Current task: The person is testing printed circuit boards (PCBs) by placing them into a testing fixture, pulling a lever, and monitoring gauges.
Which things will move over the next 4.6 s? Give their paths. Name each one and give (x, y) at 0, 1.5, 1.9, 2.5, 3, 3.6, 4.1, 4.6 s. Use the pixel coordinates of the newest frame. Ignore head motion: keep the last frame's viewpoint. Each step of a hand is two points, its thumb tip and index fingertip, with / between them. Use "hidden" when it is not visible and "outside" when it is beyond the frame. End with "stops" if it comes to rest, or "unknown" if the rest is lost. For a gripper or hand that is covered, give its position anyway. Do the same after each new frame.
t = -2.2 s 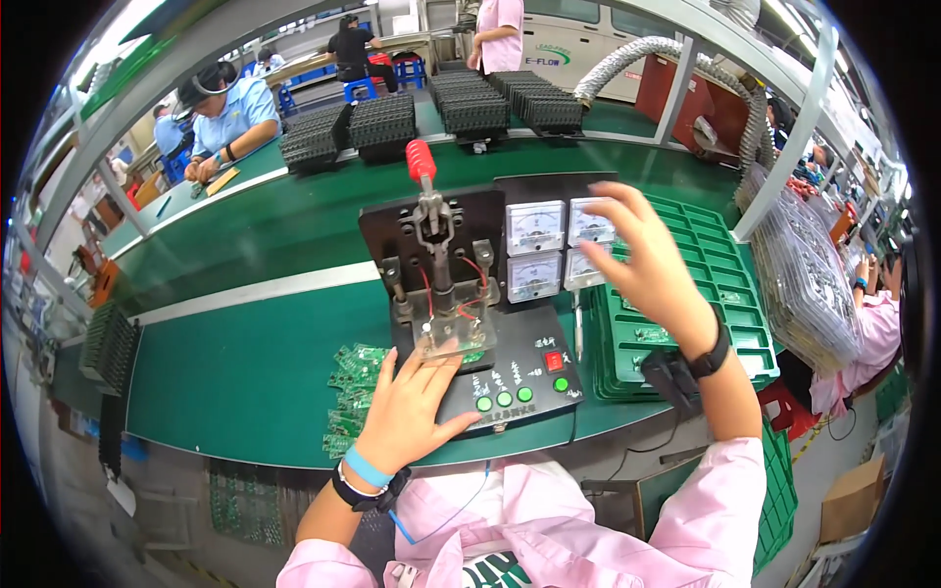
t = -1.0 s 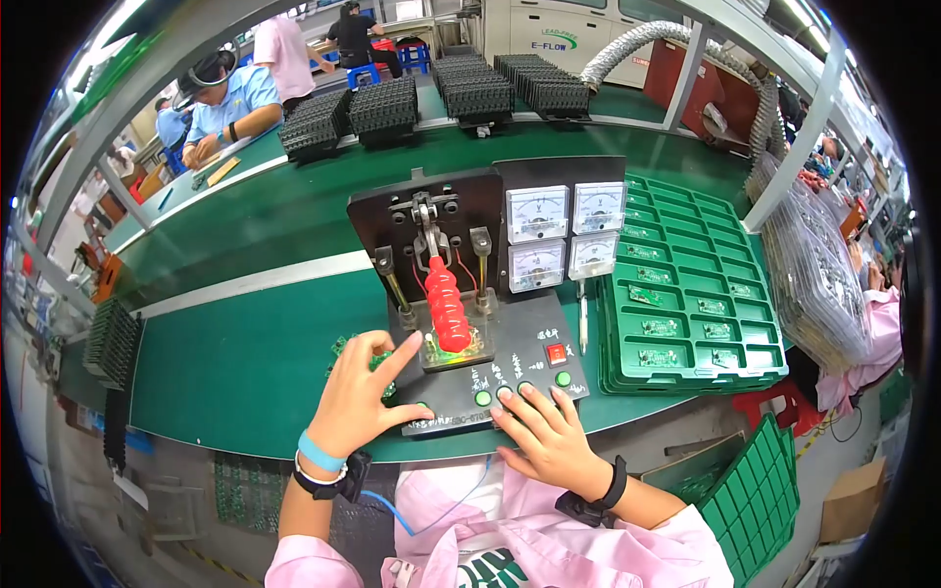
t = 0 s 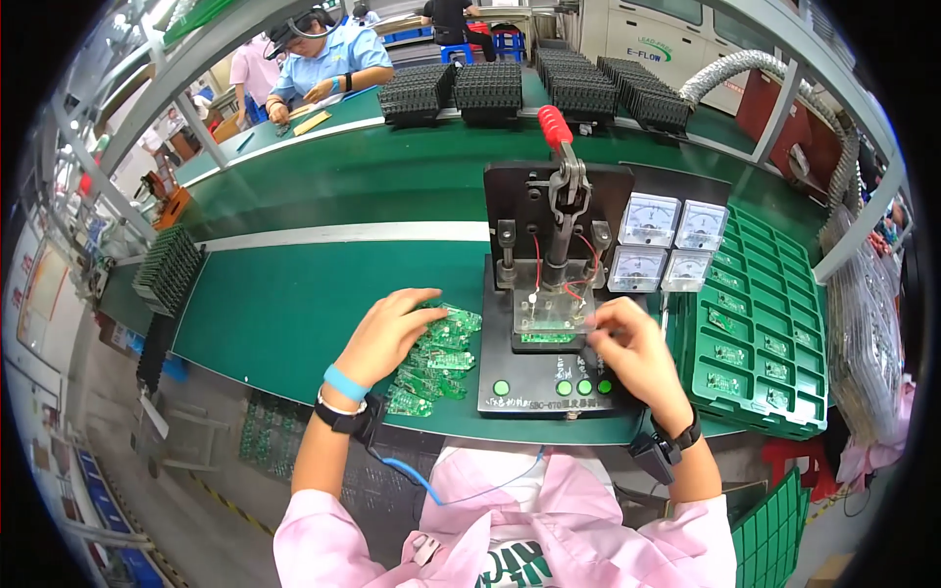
red-handled clamp lever: (554, 126) (529, 128) (531, 291) (531, 291) (539, 289) (555, 126) stops
small green circuit board: (547, 337) (803, 340) (804, 336) stops
small green circuit board: hidden (548, 335) (548, 335) (548, 335) (548, 335) (548, 335) (562, 330) (780, 313)
small green circuit board: hidden hidden hidden hidden hidden hidden (437, 308) (536, 337)
left hand: (423, 324)/(431, 310) (564, 252)/(558, 157) (515, 371)/(532, 340) (498, 385)/(499, 320) (497, 391)/(499, 321) (440, 330)/(443, 316) (442, 327)/(446, 304) (511, 361)/(535, 344)
right hand: (595, 333)/(597, 320) (808, 344)/(809, 338) (782, 353)/(793, 331) (571, 425)/(570, 399) (549, 274)/(586, 162) (593, 327)/(594, 315) (583, 338)/(590, 319) (787, 308)/(789, 304)

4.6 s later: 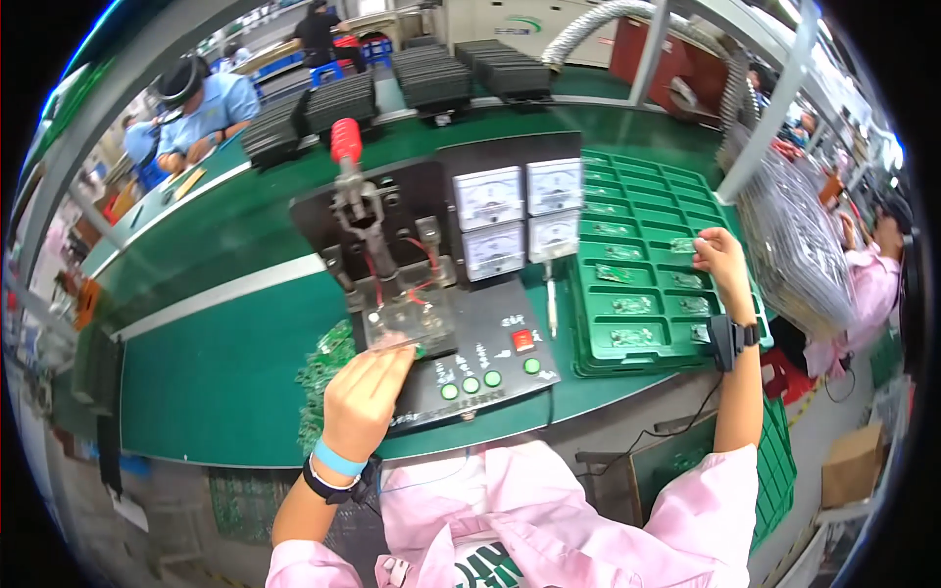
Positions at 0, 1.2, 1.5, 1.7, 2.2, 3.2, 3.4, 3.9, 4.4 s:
red-handled clamp lever: (346, 143) (346, 143) (346, 143) (346, 143) (407, 308) (355, 140) stops
small green circuit board: (684, 245) (663, 252) stops
small green circuit board: (410, 350) (416, 349) (416, 349) (416, 349) (416, 348) (415, 348) (449, 326) (670, 235) (668, 236)
small green circuit board: hidden hidden hidden hidden hidden hidden (333, 350) (410, 337) (420, 344)
left hand: (395, 379)/(412, 357) (430, 429)/(408, 400) (431, 429)/(378, 401) (428, 431)/(371, 409) (430, 429)/(400, 402) (338, 376)/(336, 366) (336, 372)/(337, 360) (409, 364)/(423, 341) (452, 405)/(429, 351)
right hand: (692, 239)/(692, 234) (505, 407)/(505, 368) (488, 432)/(473, 402) (485, 430)/(473, 400) (416, 391)/(397, 354) (446, 343)/(442, 321) (460, 337)/(460, 315) (678, 223)/(687, 215) (397, 186)/(402, 130)

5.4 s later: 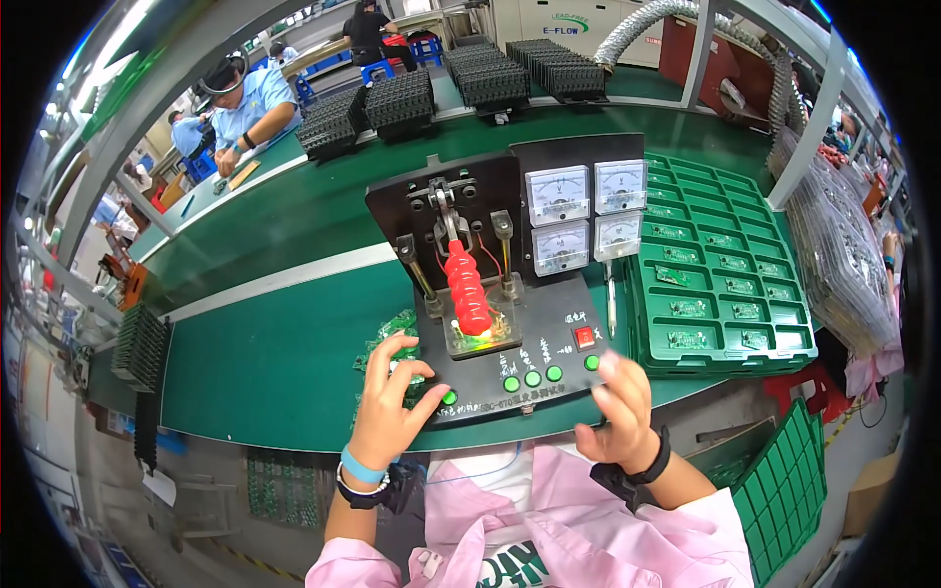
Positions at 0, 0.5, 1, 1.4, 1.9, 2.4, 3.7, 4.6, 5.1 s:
red-handled clamp lever: (468, 291) (468, 291) (432, 122) (430, 132) (430, 132) (430, 132) (430, 132) (455, 248) (429, 134)
small green circuit board: (481, 340) (481, 340) (481, 340) (475, 340) (532, 313) (699, 251) hidden hidden hidden
left hand: (442, 391)/(431, 362) (453, 401)/(450, 328) (434, 386)/(418, 337) (391, 327)/(394, 315) (445, 368)/(462, 346) (517, 395)/(502, 338) (431, 399)/(418, 351) (455, 399)/(446, 328) (391, 372)/(387, 356)
right hand: (558, 418)/(565, 381) (538, 420)/(531, 395) (445, 89)/(459, 55) (508, 331)/(513, 318) (533, 327)/(539, 311) (710, 255)/(712, 247) (577, 396)/(596, 365) (432, 217)/(443, 154) (534, 293)/(537, 282)

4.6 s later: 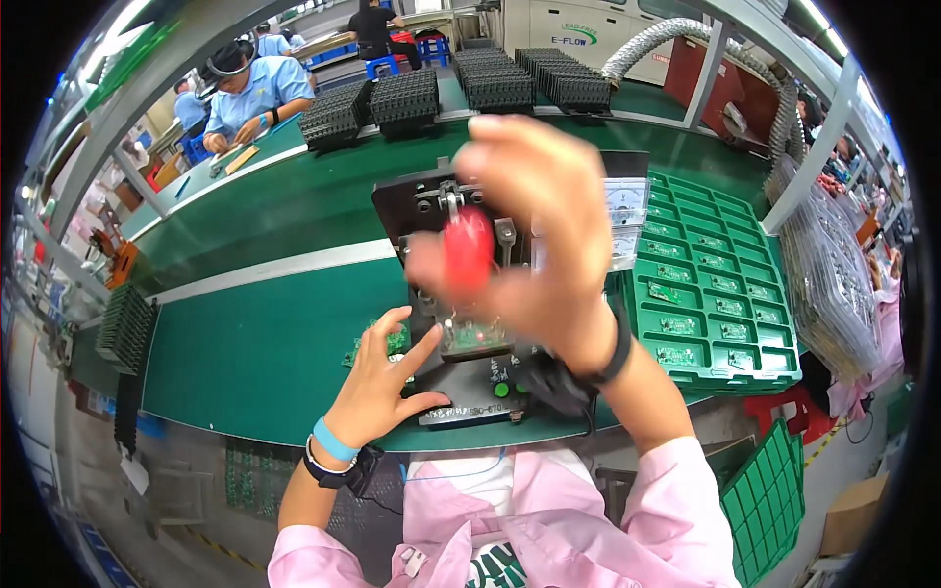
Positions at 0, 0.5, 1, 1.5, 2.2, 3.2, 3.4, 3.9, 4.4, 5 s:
red-handled clamp lever: (468, 250) (451, 131) (451, 131) (451, 131) (437, 111) (448, 127) stops
small green circuit board: (475, 343) (475, 343) (501, 338) (685, 277) hidden hidden hidden hidden hidden hidden
small green circuit board: hidden hidden hidden hidden hidden hidden hidden hidden (382, 337) (461, 360)
left hand: (448, 401)/(445, 329) (384, 368)/(380, 352) (425, 372)/(433, 355) (494, 384)/(491, 345) (490, 280)/(424, 160) (441, 395)/(446, 324) (443, 408)/(448, 329) (383, 374)/(379, 349) (370, 344)/(376, 335) (437, 372)/(453, 358)
right hand: (450, 217)/(472, 154) (537, 301)/(540, 291) (504, 338)/(515, 323) (696, 282)/(706, 275) (706, 217)/(708, 204) (532, 428)/(523, 402) (535, 419)/(522, 390) (532, 101)/(550, 71) (498, 340)/(499, 315) (494, 337)/(502, 317)

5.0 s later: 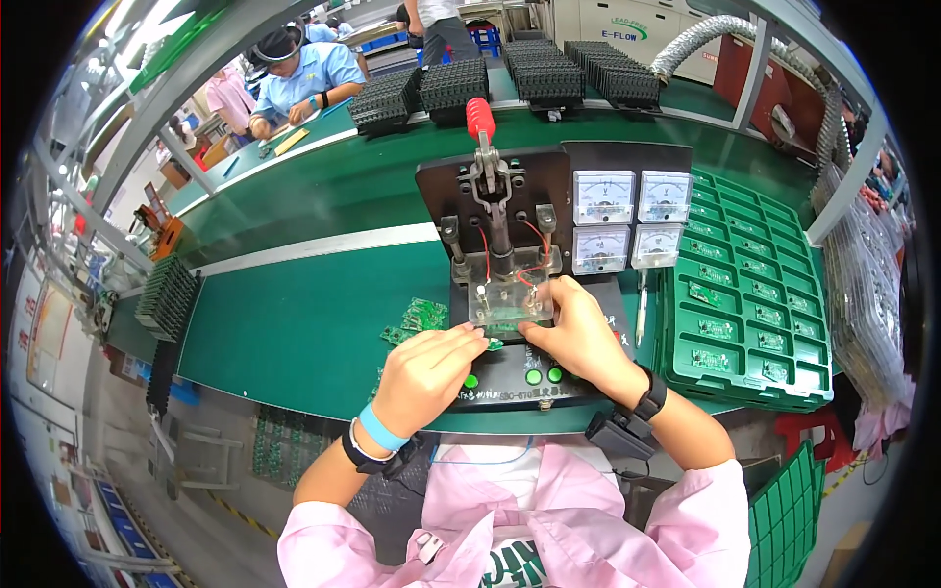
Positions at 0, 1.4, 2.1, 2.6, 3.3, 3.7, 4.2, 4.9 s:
red-handled clamp lever: (479, 121) (501, 281) (524, 271) (547, 271) (478, 119) stops
small green circuit board: (490, 344) (510, 329) (510, 329) (510, 329) (510, 329) (502, 327) (635, 289) hidden
small green circuit board: hidden hidden hidden hidden hidden (431, 345) (505, 355) (520, 326)
left hand: (466, 355)/(483, 342) (546, 378)/(505, 277) (510, 410)/(467, 366) (510, 408)/(487, 376) (438, 383)/(438, 370) (428, 358)/(428, 344) (491, 376)/(506, 351) (520, 366)/(520, 335)
right hand: (525, 324)/(535, 306) (739, 240)/(735, 224) (560, 407)/(547, 385) (507, 367)/(489, 323) (601, 266)/(595, 259) (538, 326)/(543, 308) (657, 295)/(661, 277) (740, 169)/(742, 147)

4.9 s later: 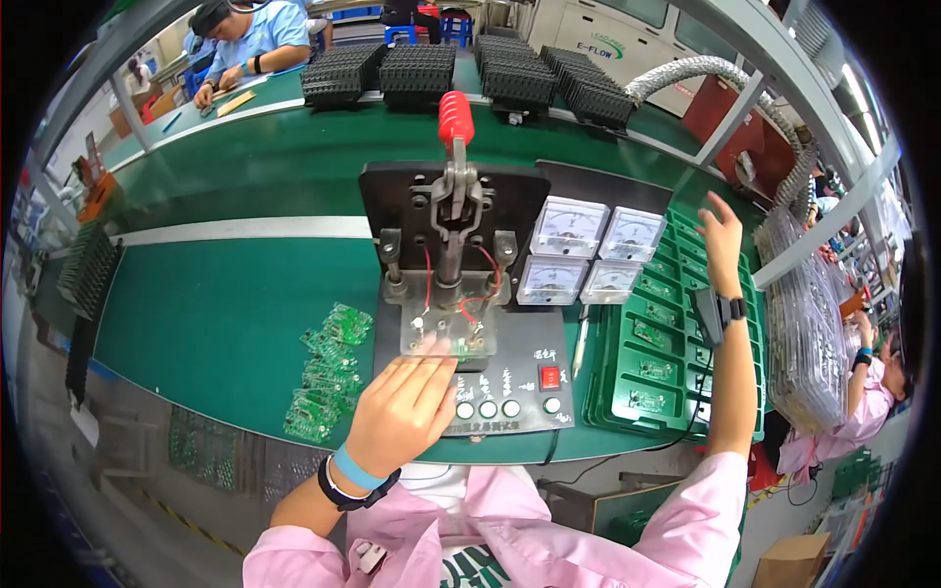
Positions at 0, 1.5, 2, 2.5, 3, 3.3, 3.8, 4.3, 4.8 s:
red-handled clamp lever: (456, 119) (456, 119) (465, 316) (455, 119) stops
small green circuit board: (453, 350) (448, 352) (448, 352) (448, 352) (444, 351) (442, 350) (513, 349) (731, 275) hidden
small green circuit board: hidden hidden hidden hidden hidden (348, 340) (390, 341) (434, 342) (420, 350)
left hand: (451, 392)/(453, 361) (416, 429)/(424, 410) (419, 432)/(426, 414) (404, 429)/(410, 411) (327, 353)/(336, 340) (334, 365)/(346, 346) (433, 380)/(456, 354) (442, 400)/(448, 358) (443, 422)/(445, 355)
right hand: (701, 211)/(708, 190) (484, 441)/(481, 414) (428, 401)/(418, 361) (495, 206)/(509, 134) (469, 359)/(471, 337) (464, 358)/(468, 330) (517, 364)/(530, 345) (740, 274)/(741, 264) (734, 264)/(743, 260)

